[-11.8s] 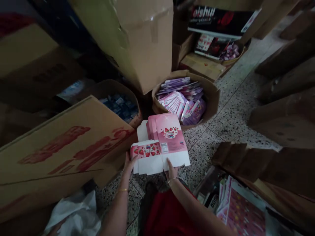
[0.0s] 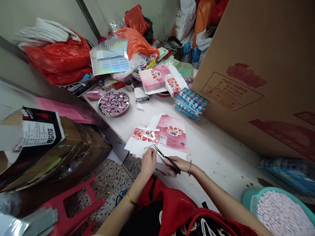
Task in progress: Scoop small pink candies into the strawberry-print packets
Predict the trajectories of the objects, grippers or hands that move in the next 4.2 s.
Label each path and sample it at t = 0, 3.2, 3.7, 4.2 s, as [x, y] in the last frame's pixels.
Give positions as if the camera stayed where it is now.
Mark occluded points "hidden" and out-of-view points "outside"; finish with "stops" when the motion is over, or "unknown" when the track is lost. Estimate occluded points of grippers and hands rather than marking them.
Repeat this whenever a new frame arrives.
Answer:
black-handled scissors: [166, 159] hidden hidden outside

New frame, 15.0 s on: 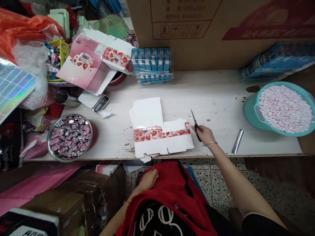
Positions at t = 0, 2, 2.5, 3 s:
black-handled scissors: [196, 126] hidden [288, 62] [288, 62]

